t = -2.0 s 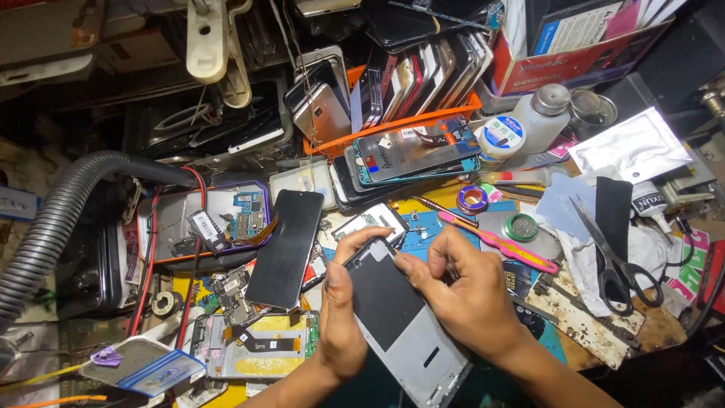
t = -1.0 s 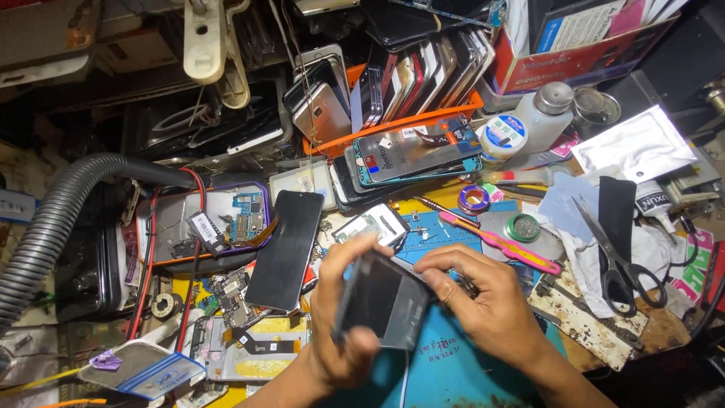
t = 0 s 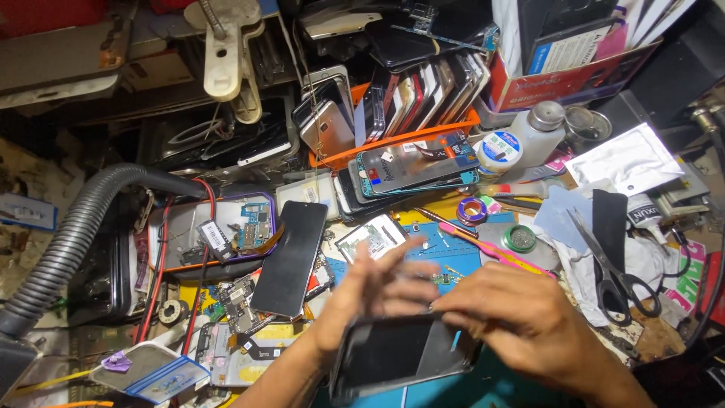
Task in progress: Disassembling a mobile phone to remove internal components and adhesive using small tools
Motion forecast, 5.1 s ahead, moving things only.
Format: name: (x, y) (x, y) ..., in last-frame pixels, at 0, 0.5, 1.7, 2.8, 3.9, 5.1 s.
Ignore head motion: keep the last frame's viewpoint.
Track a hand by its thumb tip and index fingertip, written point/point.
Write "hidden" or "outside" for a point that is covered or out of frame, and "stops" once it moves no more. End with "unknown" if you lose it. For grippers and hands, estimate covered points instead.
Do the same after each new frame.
straight metal tweezers: (478, 295) (493, 287) (462, 302) (451, 298) (452, 298) (469, 275)
left hand: (356, 243)/(427, 241) (428, 316)/(466, 295) (419, 284)/(447, 274) (413, 282)/(442, 271) (410, 284)/(437, 273) (414, 318)/(449, 275)
right hand: (447, 320)/(438, 312) (450, 285)/(445, 278) (438, 302)/(443, 295) (425, 294)/(431, 288) (434, 297)/(433, 290) (447, 281)/(442, 262)

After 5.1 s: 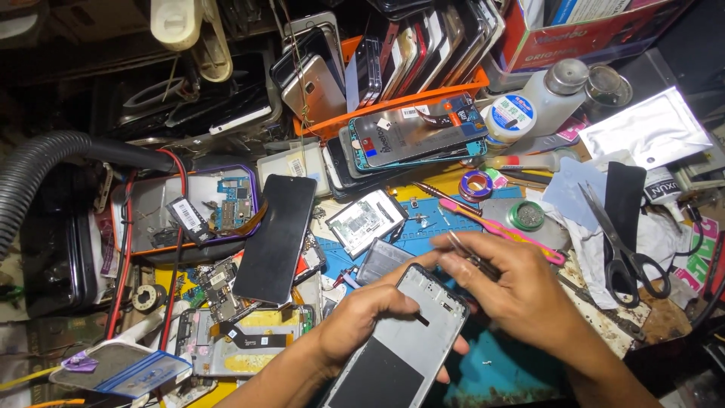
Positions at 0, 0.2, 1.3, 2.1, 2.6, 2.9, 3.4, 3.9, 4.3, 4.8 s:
straight metal tweezers: (473, 258) (488, 276) hidden hidden hidden hidden hidden hidden hidden hidden
flat metal scraper blade: hidden (491, 321) (464, 297) (440, 287) (447, 287) (444, 286) (463, 294) (455, 291) (449, 290) (445, 293)
left hand: (414, 309)/(452, 259) (403, 261)/(452, 272) (400, 260)/(441, 278) (403, 268)/(440, 252) (398, 264)/(429, 242) (401, 264)/(440, 247) (396, 262)/(443, 246) (395, 262)/(438, 240) (393, 261)/(434, 237) (393, 263)/(438, 242)
right hand: (449, 266)/(444, 245) (500, 246)/(491, 226) (450, 300)/(432, 276) (435, 289)/(418, 271) (440, 295)/(424, 274) (435, 288)/(430, 284) (445, 300)/(430, 276) (438, 289)/(425, 276) (432, 289)/(424, 272) (436, 289)/(429, 276)

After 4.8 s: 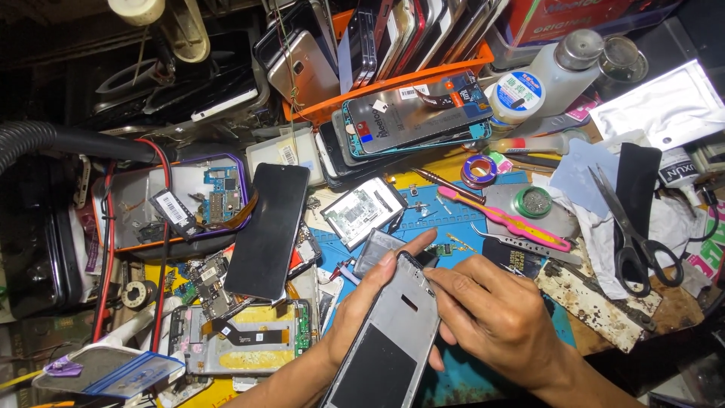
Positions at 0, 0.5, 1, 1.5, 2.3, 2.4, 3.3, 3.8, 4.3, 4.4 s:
gray phone frame with black patch: (389, 338) (387, 343) (390, 348) (398, 351) (387, 346) (386, 345) (393, 348) (393, 348) (390, 346) (388, 345)
flat metal scraper blade: (446, 288) (461, 285) (460, 280) (458, 283) (453, 285) (452, 284) (453, 280) stops
left hand: (391, 255)/(438, 231) (393, 256)/(441, 233) (402, 263)/(443, 239) (410, 267)/(442, 241) (400, 260)/(441, 241) (401, 258)/(441, 240) (408, 263)/(448, 334) (404, 263)/(435, 246) (408, 261)/(443, 337) (406, 261)/(444, 336)

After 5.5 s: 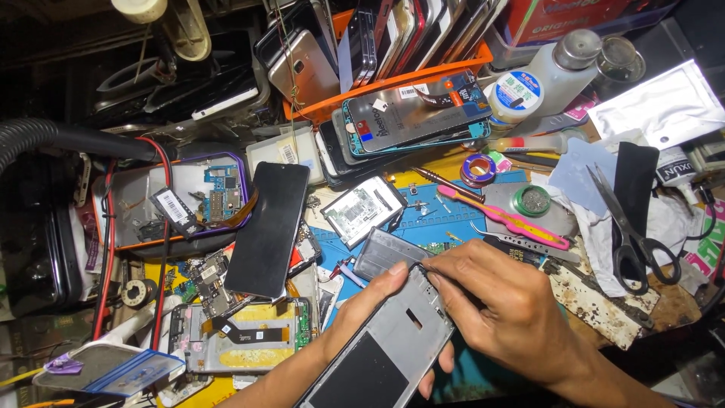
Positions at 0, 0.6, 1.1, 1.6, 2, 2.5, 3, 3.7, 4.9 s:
gray phone frame with black patch: (379, 349) (373, 348) (378, 347) (399, 356) (400, 358) (384, 354) (381, 362) (368, 357) (368, 339)
flat metal scraper blade: (455, 284) (458, 289) (470, 285) (471, 289) (468, 292) (470, 292) (466, 295) hidden (501, 274)
left hand: (405, 263)/(448, 355) (405, 261)/(448, 358) (407, 261)/(449, 352) (412, 274)/(446, 238) (413, 275)/(445, 234) (410, 267)/(470, 252) (420, 276)/(460, 345) (419, 271)/(466, 356) (380, 249)/(451, 254)
right hand: (434, 275)/(422, 265) (440, 277)/(428, 267) (445, 282)/(429, 268) (444, 286)/(437, 283) (438, 284)/(432, 277) (438, 289)/(431, 274) (443, 300)/(433, 290) (445, 292)/(433, 279) (474, 271)/(479, 258)

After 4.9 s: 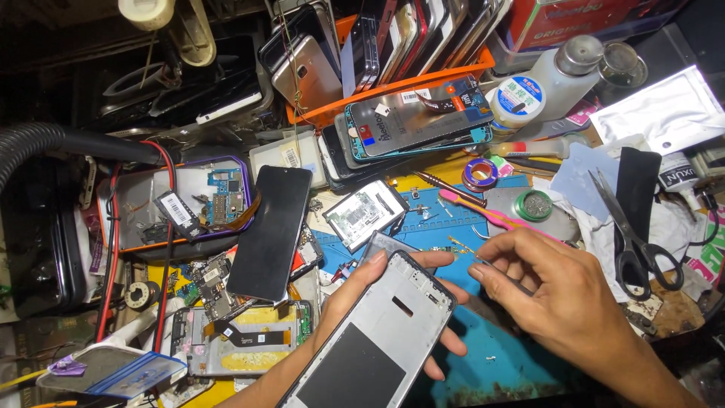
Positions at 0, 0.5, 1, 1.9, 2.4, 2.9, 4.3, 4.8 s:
gray phone frame with black patch: (372, 342) (375, 337) (393, 343) (383, 340) (373, 336) (373, 337) (382, 345) (363, 341)
flat metal scraper blade: (504, 279) (490, 298) (464, 291) (469, 290) (473, 293) (478, 290) (479, 286) (486, 278)
left hand: (383, 253)/(455, 258) (381, 249)/(443, 258) (393, 262)/(444, 251) (386, 255)/(443, 248) (379, 246)/(442, 239) (377, 245)/(445, 240) (382, 259)/(444, 250) (374, 253)/(427, 221)
right hand: (478, 276)/(482, 263) (469, 299)/(457, 280) (451, 299)/(441, 289) (450, 292)/(444, 283) (450, 288)/(438, 280) (462, 291)/(449, 281) (450, 285)/(446, 282) (440, 285)/(429, 265)

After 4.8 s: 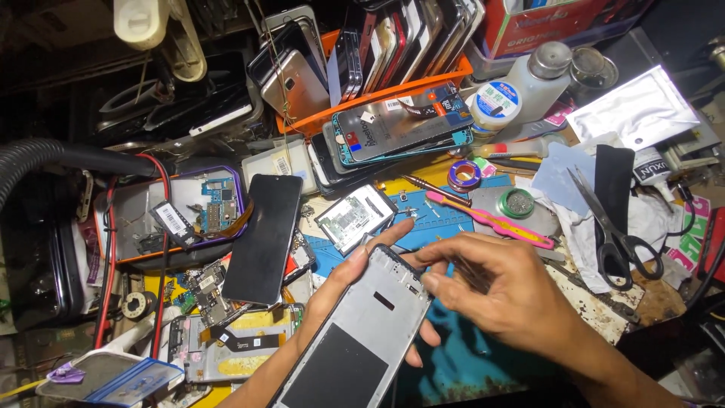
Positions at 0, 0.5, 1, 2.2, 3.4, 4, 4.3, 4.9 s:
gray phone frame with black patch: (355, 338) (353, 330) (325, 337) (356, 316) (380, 328) (383, 328) stops
flat metal scraper blade: (470, 272) (477, 261) (459, 277) (453, 297) hidden hidden hidden hidden
left hand: (363, 252)/(414, 221) (403, 278)/(368, 206) (421, 333)/(375, 250) (417, 323)/(382, 239) (427, 351)/(417, 261) stops
right hand: (427, 281)/(417, 262) (439, 271)/(430, 270) (421, 292)/(413, 286) (457, 305)/(469, 296) (445, 307)/(438, 292) (442, 318)/(431, 305) (440, 316)/(432, 305) (444, 290)/(438, 284)

